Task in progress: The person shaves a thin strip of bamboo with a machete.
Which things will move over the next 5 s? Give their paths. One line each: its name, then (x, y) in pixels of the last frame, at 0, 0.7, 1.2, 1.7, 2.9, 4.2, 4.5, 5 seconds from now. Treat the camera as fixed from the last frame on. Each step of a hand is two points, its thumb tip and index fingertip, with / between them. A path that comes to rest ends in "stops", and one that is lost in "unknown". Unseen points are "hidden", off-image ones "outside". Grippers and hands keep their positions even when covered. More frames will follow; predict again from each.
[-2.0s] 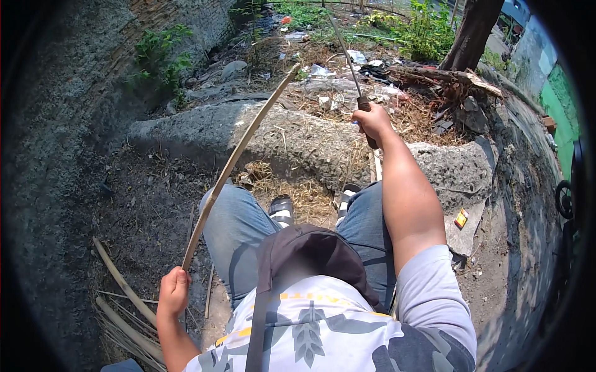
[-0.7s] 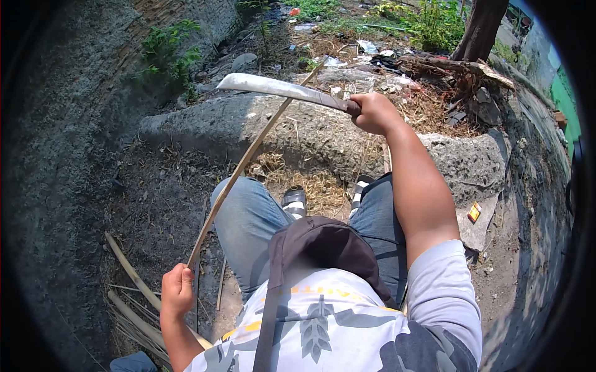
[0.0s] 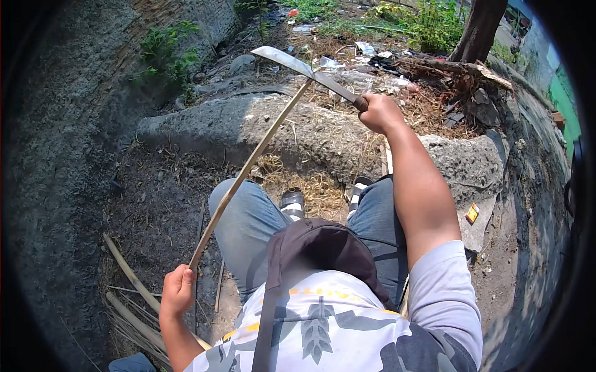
machete with wooden handle: (315, 76) (325, 69) (376, 57) (245, 136) (333, 48) (300, 69) (248, 155) (246, 149)
thin bamboo strip: (248, 167) (242, 163) (231, 149) (267, 101) (288, 110) (276, 129) (271, 129) (263, 131)
left hand: (191, 267)/(194, 279) (185, 268)/(187, 280) (190, 253)/(194, 267) (225, 200)/(231, 218) (245, 203)/(248, 216) (236, 220)/(233, 228) (235, 221)/(233, 229) (225, 221)/(224, 226)
right hand: (359, 118)/(355, 113) (363, 117)/(360, 113) (369, 100)/(371, 102) (317, 132)/(315, 125) (353, 107)/(353, 103) (344, 116)/(339, 110) (321, 146)/(315, 139) (316, 147)/(313, 140)

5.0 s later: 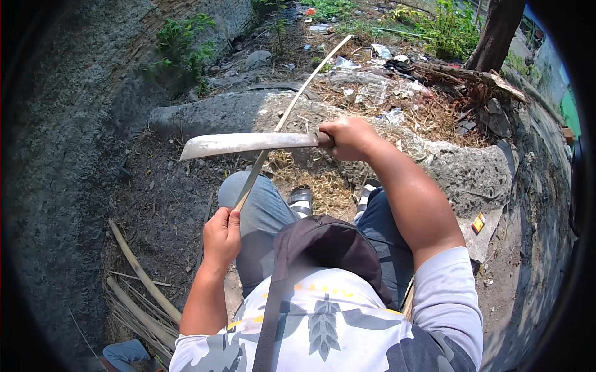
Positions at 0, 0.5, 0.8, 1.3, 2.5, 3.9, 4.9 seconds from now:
machete with wooden handle: (263, 140) (270, 114) (284, 110) (294, 92) (294, 95) (288, 103) (276, 122)
thin bamboo strip: (281, 124) (286, 127) (287, 134) (294, 135) (290, 129) (284, 143) (276, 150)
left hand: (235, 210)/(234, 216) (246, 212)/(244, 218) (245, 216)/(243, 221) (245, 217)/(242, 222) (243, 212)/(246, 220) (228, 224)/(231, 233) (222, 237)/(225, 245)
right hand: (333, 144)/(330, 137) (341, 140)/(338, 133) (349, 139)/(338, 131) (356, 128)/(350, 122) (354, 129)/(349, 123) (352, 132)/(346, 125) (348, 138)/(341, 130)

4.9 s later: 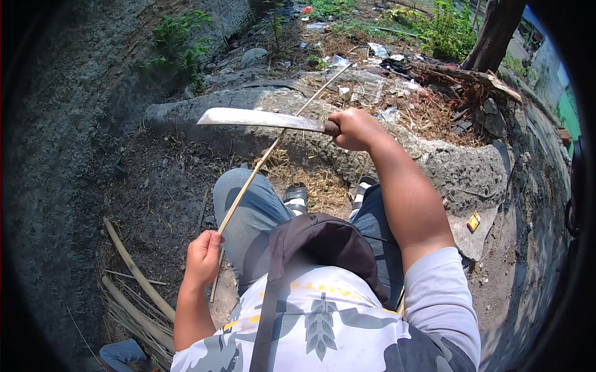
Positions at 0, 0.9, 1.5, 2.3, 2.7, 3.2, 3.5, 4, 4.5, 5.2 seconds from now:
machete with wooden handle: (272, 120) (335, 66) (330, 65) (326, 73) (287, 109) (292, 107) (326, 80) (345, 48) (273, 124) (323, 64)
thin bamboo strip: (272, 148) (250, 163) (247, 163) (264, 155) (262, 145) (276, 159) (264, 162) (238, 131) (292, 103) (308, 122)
left hand: (217, 235)/(220, 244) (196, 242)/(199, 250) (189, 247)/(192, 256) (198, 241)/(203, 256) (197, 237)/(203, 251) (216, 245)/(215, 254) (202, 252)/(201, 261) (200, 230)/(208, 243) (246, 192)/(246, 205) (254, 211)/(254, 223)
right hand: (344, 136)/(336, 128) (367, 118)/(366, 113) (368, 116)/(368, 110) (368, 121)/(366, 114) (355, 131)/(350, 123) (351, 134)/(351, 127) (363, 124)/(368, 116) (363, 111)/(371, 106) (343, 136)/(339, 128) (364, 117)/(362, 111)

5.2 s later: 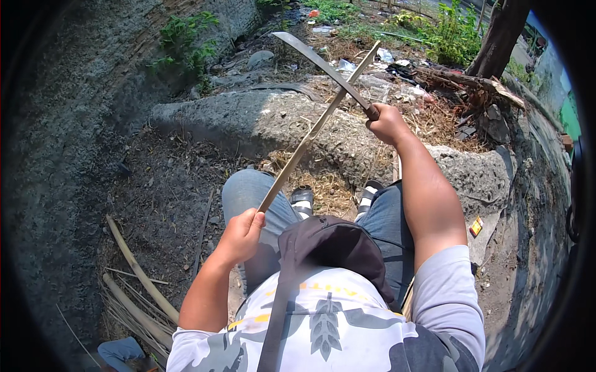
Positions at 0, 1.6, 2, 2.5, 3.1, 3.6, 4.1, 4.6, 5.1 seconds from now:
machete with wooden handle: (331, 72) (274, 122) (284, 107) (346, 54) (332, 71) (285, 111) (281, 111) (277, 134) (270, 139)
thin bamboo strip: (316, 128) (291, 144) (285, 153) (283, 170) (295, 168) (288, 154) (284, 154) (282, 158) (277, 159)
left hand: (261, 215)/(260, 226) (253, 225)/(256, 239) (244, 234)/(247, 251) (233, 254)/(237, 269) (239, 254)/(243, 269) (246, 240)/(247, 256) (247, 246)/(246, 257) (240, 250)/(240, 256) (237, 253)/(236, 262)
right hand: (370, 124)/(367, 118) (349, 138)/(343, 131) (351, 132)/(347, 126) (369, 117)/(371, 112) (368, 127)/(364, 119) (351, 140)/(346, 133) (345, 134)/(344, 128) (345, 135)/(344, 130) (343, 140)/(340, 134)

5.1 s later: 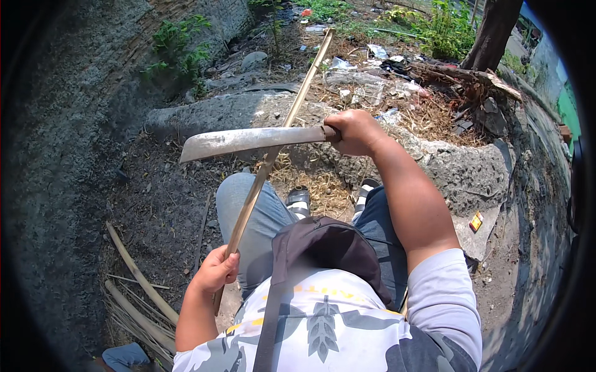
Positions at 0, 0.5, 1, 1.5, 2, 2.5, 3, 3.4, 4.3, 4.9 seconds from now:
machete with wooden handle: (264, 138) (348, 46) (302, 74) (273, 142) (262, 151) (265, 160) (272, 140) (264, 145) (281, 113) (304, 92)
thin bamboo strip: (270, 158) (275, 155) (268, 144) (254, 159) (269, 159) (274, 167) (276, 161) (281, 157) (271, 161) (263, 163)
left hand: (233, 255)/(233, 263) (225, 249)/(233, 266) (227, 239)/(234, 245) (234, 243)/(229, 251) (241, 242)/(236, 245) (245, 241)/(240, 243) (245, 241)/(241, 243) (245, 241)/(240, 243) (227, 254)/(224, 257) (215, 257)/(213, 261)
right hand: (338, 137)/(334, 130) (362, 112)/(364, 109) (349, 122)/(356, 118) (340, 147)/(336, 140) (334, 155)/(328, 149) (333, 161)/(325, 154) (338, 151)/(331, 144) (338, 145)/(333, 138) (347, 134)/(345, 129) (358, 127)/(354, 121)

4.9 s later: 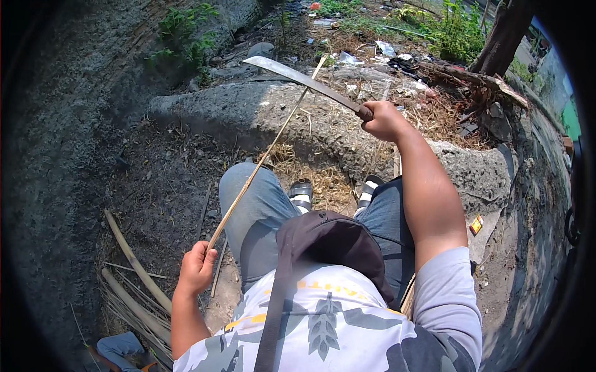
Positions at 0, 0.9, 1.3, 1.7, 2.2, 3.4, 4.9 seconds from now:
machete with wooden handle: (312, 84) (303, 89) (313, 83) (340, 74) (334, 69) (331, 68) (376, 46)
thin bamboo strip: (267, 154) (271, 153) (272, 162) (276, 164) (276, 158) (284, 166) (285, 122)
left hand: (215, 249)/(213, 253) (208, 252)/(205, 256) (210, 255)/(206, 257) (210, 253)/(205, 259) (213, 254)/(207, 261) (200, 249)/(198, 261) (217, 216)/(213, 227)
right hand: (366, 123)/(362, 116) (371, 119)/(366, 112) (369, 121)/(365, 115) (383, 116)/(381, 107) (373, 120)/(371, 110) (377, 115)/(374, 109) (388, 102)/(388, 101)

